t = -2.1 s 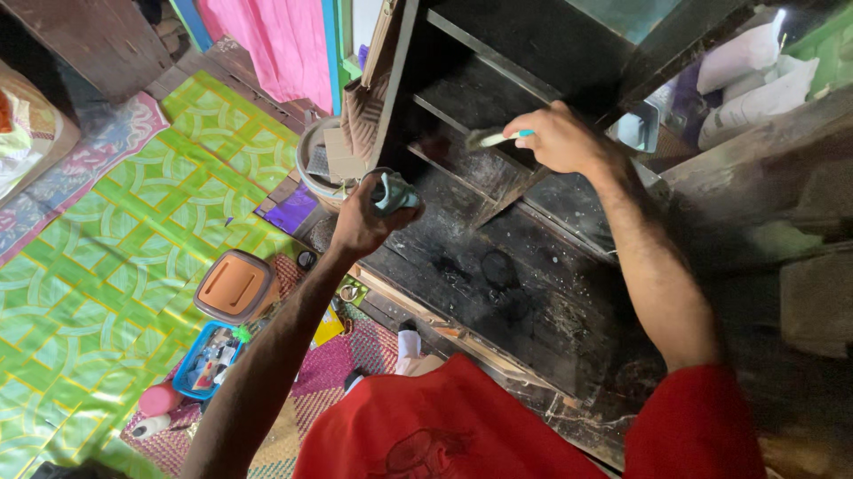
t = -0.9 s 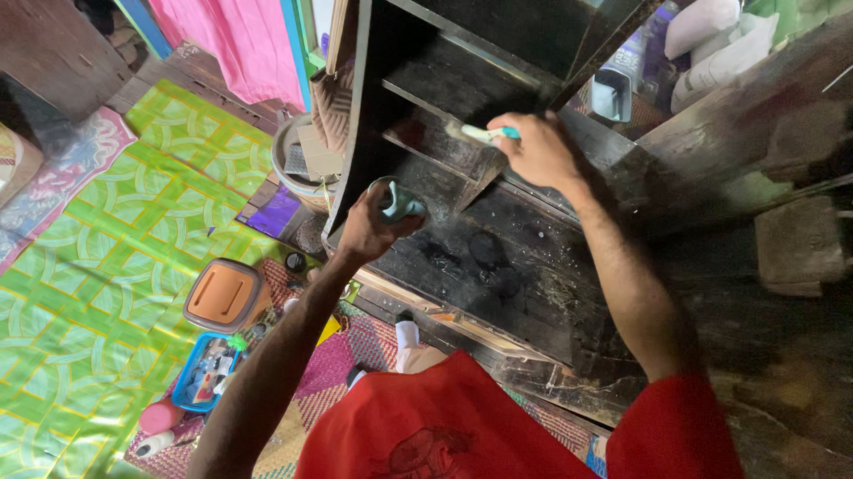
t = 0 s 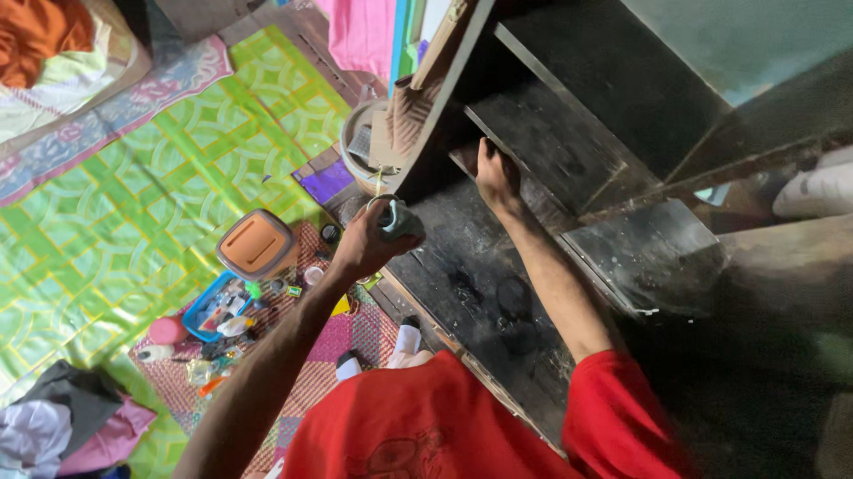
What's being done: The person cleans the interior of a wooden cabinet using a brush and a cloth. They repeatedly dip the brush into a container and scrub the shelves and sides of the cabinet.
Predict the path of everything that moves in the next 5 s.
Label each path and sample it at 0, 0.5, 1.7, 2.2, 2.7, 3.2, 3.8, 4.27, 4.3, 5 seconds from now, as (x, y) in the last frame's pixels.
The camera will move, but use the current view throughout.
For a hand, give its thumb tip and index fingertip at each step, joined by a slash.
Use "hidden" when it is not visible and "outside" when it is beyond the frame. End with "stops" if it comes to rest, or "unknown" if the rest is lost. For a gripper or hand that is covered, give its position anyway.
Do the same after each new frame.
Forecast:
small brush with white and teal handle: (485, 144) (449, 164) (497, 190) (541, 189) (540, 190) (525, 186) (541, 190) (527, 177) (531, 185) (478, 191)
bunched light blue cloth: (399, 220) (404, 220) (424, 210) (423, 215) (422, 218) (416, 217) (417, 216) (422, 210) (423, 209) (413, 202)
left hand: (416, 244)/(393, 201) (422, 242)/(394, 203) (438, 238)/(427, 196) (433, 245)/(425, 199) (431, 246)/(422, 199) (425, 245)/(416, 197) (427, 244)/(418, 196) (435, 241)/(423, 192) (435, 241)/(423, 192) (428, 227)/(411, 185)
right hand: (485, 144)/(486, 138) (466, 187)/(455, 172) (502, 221)/(503, 202) (536, 213)/(542, 189) (536, 196)/(540, 189) (516, 210)/(519, 189) (531, 204)/(535, 191) (519, 203)/(523, 188) (523, 199)/(527, 185) (479, 223)/(481, 195)

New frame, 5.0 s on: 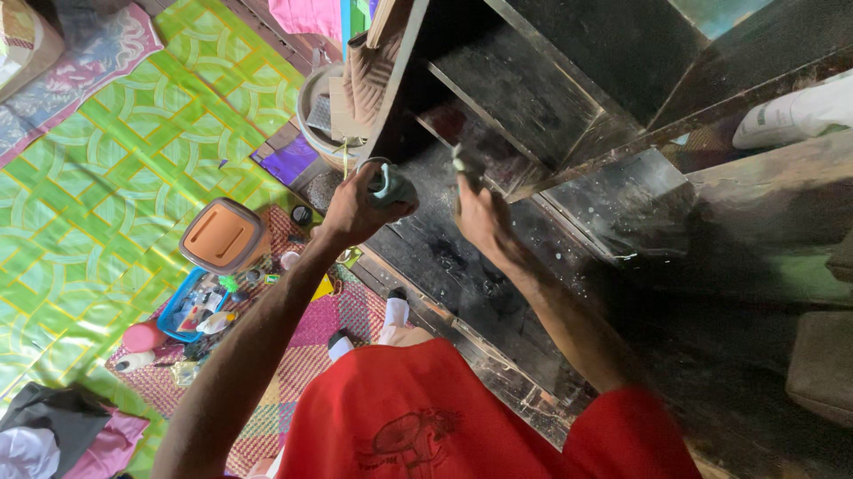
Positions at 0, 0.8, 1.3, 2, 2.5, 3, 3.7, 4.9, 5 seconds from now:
small brush with white and teal handle: (458, 162) (447, 150) (485, 139) (461, 117) (412, 147) (445, 144) (473, 126) (487, 165) (507, 161)
bunched light blue cloth: (391, 185) (374, 188) (365, 188) (365, 192) (357, 194) (364, 189) (368, 199) (365, 208) (363, 211)
left hand: (410, 211)/(386, 167) (392, 211)/(369, 167) (387, 212)/(360, 168) (386, 212)/(354, 172) (381, 212)/(348, 178) (386, 209)/(357, 167) (386, 223)/(362, 177) (382, 237)/(364, 187) (379, 239)/(362, 190)
right hand: (463, 197)/(462, 167) (454, 183)/(454, 162) (477, 168)/(480, 141) (463, 131)/(461, 111) (430, 174)/(420, 159) (466, 175)/(451, 164) (472, 140)/(464, 124) (480, 203)/(485, 175) (498, 187)/(501, 163)

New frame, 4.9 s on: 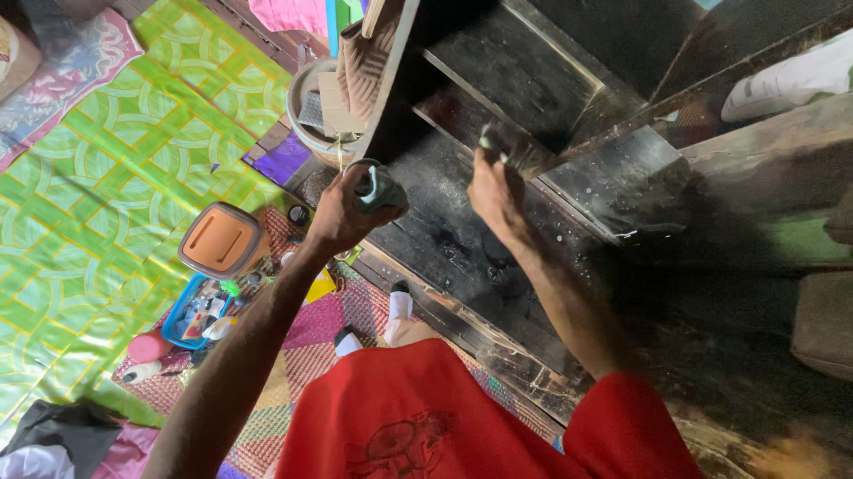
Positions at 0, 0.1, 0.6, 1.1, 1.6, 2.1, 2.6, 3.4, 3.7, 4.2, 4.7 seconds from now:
small brush with white and teal handle: (485, 141) (503, 136) (466, 155) (491, 140) (497, 136) (440, 114) (453, 91) (435, 124) (516, 62) outside (504, 25)
bunched light blue cloth: (378, 189) (377, 192) (372, 191) (374, 191) (386, 183) (384, 179) (381, 185) (387, 180) (381, 176) (401, 170) (396, 159)
left hand: (398, 215)/(375, 169) (395, 217)/(373, 171) (391, 218)/(367, 170) (394, 215)/(367, 169) (407, 203)/(378, 161) (404, 195)/(373, 158) (405, 201)/(371, 167) (411, 200)/(378, 160) (408, 195)/(375, 153) (428, 194)/(400, 149) (423, 184)/(399, 140)
right hand: (482, 179)/(484, 152) (497, 162)/(498, 139) (465, 180)/(471, 162) (480, 165)/(483, 149) (495, 148)/(495, 124) (449, 134)/(444, 127) (453, 113)/(449, 116) (459, 149)/(452, 145) (541, 106)/(534, 94) (499, 44)/(490, 32) (520, 73)/(510, 66)

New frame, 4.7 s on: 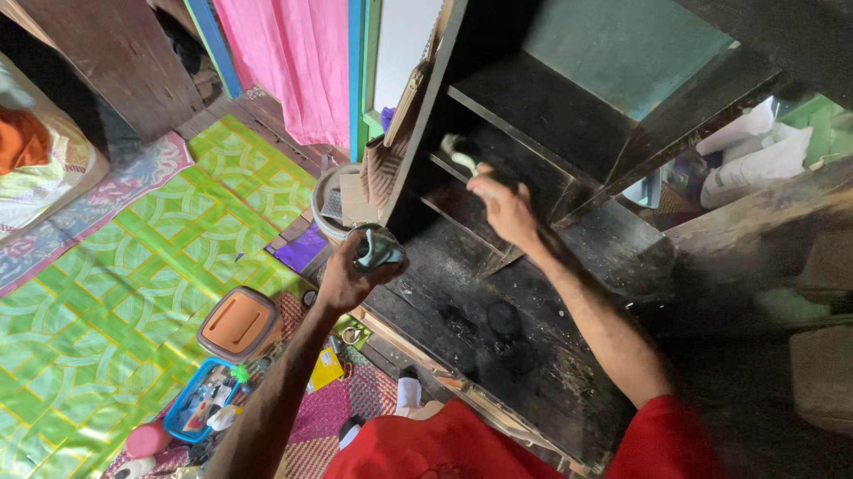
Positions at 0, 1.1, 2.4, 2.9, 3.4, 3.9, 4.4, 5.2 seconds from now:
small brush with white and teal handle: (464, 161) (481, 198) (439, 180) (544, 63) (520, 46) (579, 69) (523, 93) (484, 70)
bunched light blue cloth: (378, 251) (356, 251) (364, 248) (428, 206) (440, 181) (455, 183) (442, 186) (383, 195)
left hand: (398, 271)/(381, 238) (371, 274)/(365, 239) (384, 270)/(370, 238) (443, 234)/(429, 182) (456, 213)/(444, 160) (463, 208)/(456, 159) (453, 210)/(446, 175) (399, 225)/(381, 173)
right hand: (479, 192)/(471, 188) (485, 216)/(481, 211) (460, 195)/(454, 191) (548, 92)/(544, 81) (532, 74)/(525, 60) (562, 99)/(564, 93) (528, 125)/(523, 118) (497, 88)/(490, 85)

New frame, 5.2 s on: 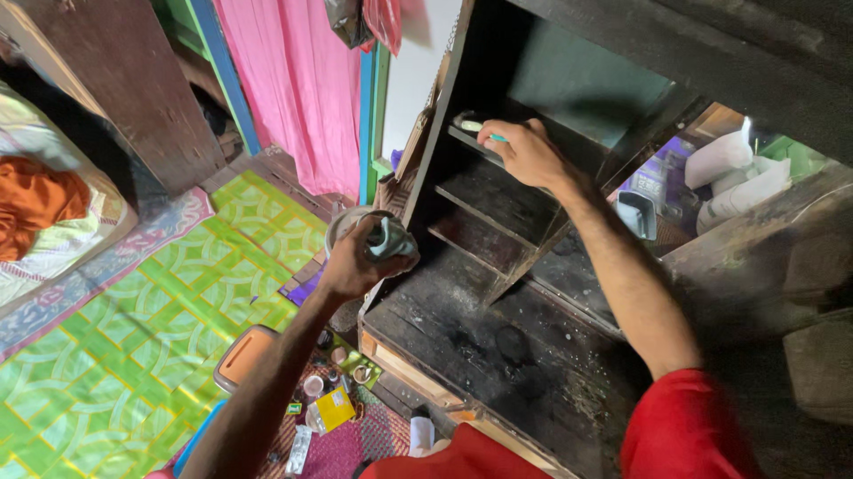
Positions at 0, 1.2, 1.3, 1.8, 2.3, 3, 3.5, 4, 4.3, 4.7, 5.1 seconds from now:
small brush with white and teal handle: (475, 126) (473, 173) (470, 172) (429, 210) (473, 246) (435, 291) (433, 274) (424, 281) (403, 309) (425, 274) (408, 300)
bunched light blue cloth: (391, 239) (362, 271) (355, 276) (352, 285) (366, 292) (358, 327) (362, 361) (370, 365) (368, 360) (374, 360) (378, 358)
left hand: (406, 266)/(387, 220) (382, 293)/(362, 260) (376, 298)/(355, 267) (372, 306)/(350, 272) (382, 314)/(366, 278) (376, 342)/(356, 318) (386, 365)/(355, 355) (391, 369)/(361, 359) (389, 362)/(361, 355) (395, 364)/(367, 355) (399, 362)/(370, 352)
right hand: (487, 141)/(481, 139) (478, 192)/(473, 182) (473, 192)/(469, 182) (446, 228)/(439, 223) (479, 263)/(476, 258) (447, 304)/(443, 295) (439, 291)/(438, 276) (427, 298)/(422, 285) (419, 318)/(414, 312) (435, 288)/(421, 271) (420, 311)/(415, 304)

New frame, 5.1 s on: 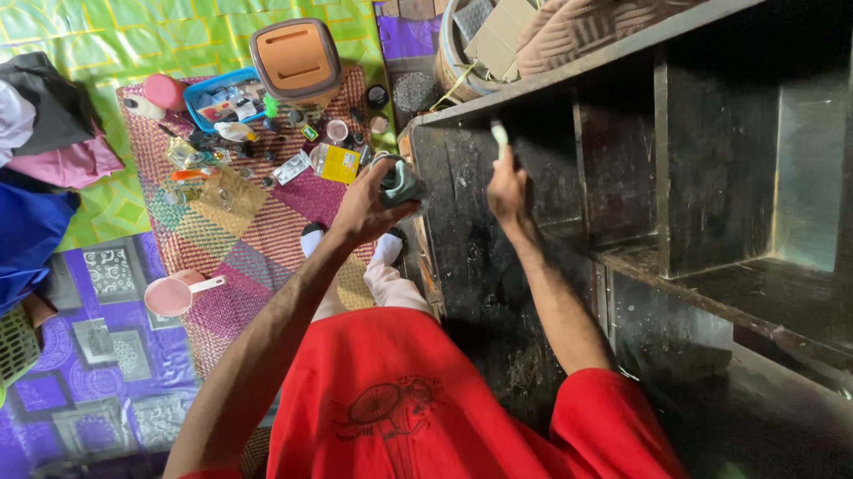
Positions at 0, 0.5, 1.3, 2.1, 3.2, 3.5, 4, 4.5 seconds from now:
small brush with white and teal handle: (501, 137) (561, 155) (548, 174) (541, 191) (563, 186) (529, 190) (559, 174) (561, 146)
bunched light blue cloth: (400, 184) (402, 183) (413, 189) (416, 193) (416, 191) (412, 190) (410, 193) (401, 196)
left hand: (415, 210)/(400, 167) (417, 212)/(400, 170) (426, 218)/(410, 171) (431, 221)/(417, 176) (430, 220)/(417, 173) (428, 221)/(415, 175) (422, 220)/(411, 178) (411, 222)/(395, 179)
right hand: (499, 162)/(502, 148) (546, 171)/(558, 154) (529, 187)/(537, 177) (522, 195)/(525, 190) (552, 185)/(541, 192) (519, 203)/(524, 203) (554, 177)/(549, 181) (553, 159)/(555, 156)

